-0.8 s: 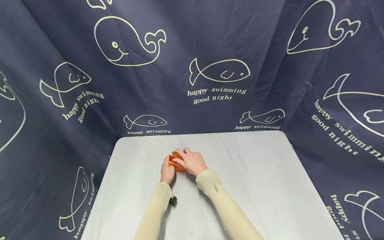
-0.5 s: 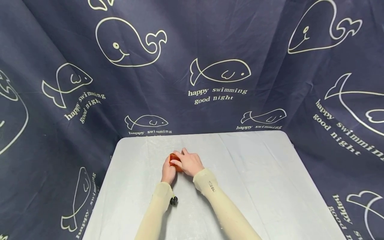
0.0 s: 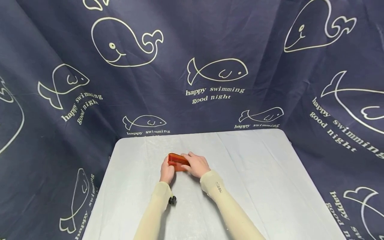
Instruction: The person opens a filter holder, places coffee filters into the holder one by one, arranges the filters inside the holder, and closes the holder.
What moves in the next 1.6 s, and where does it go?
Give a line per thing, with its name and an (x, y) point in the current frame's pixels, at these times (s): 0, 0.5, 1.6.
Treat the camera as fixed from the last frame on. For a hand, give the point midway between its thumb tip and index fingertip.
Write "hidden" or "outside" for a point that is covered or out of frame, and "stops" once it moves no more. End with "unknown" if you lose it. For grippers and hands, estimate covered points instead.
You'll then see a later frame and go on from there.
orange translucent filter holder: (179, 162) (182, 163) (195, 162)
left hand: (176, 160) (176, 161) (188, 163)
right hand: (184, 161) (194, 165) (206, 165)

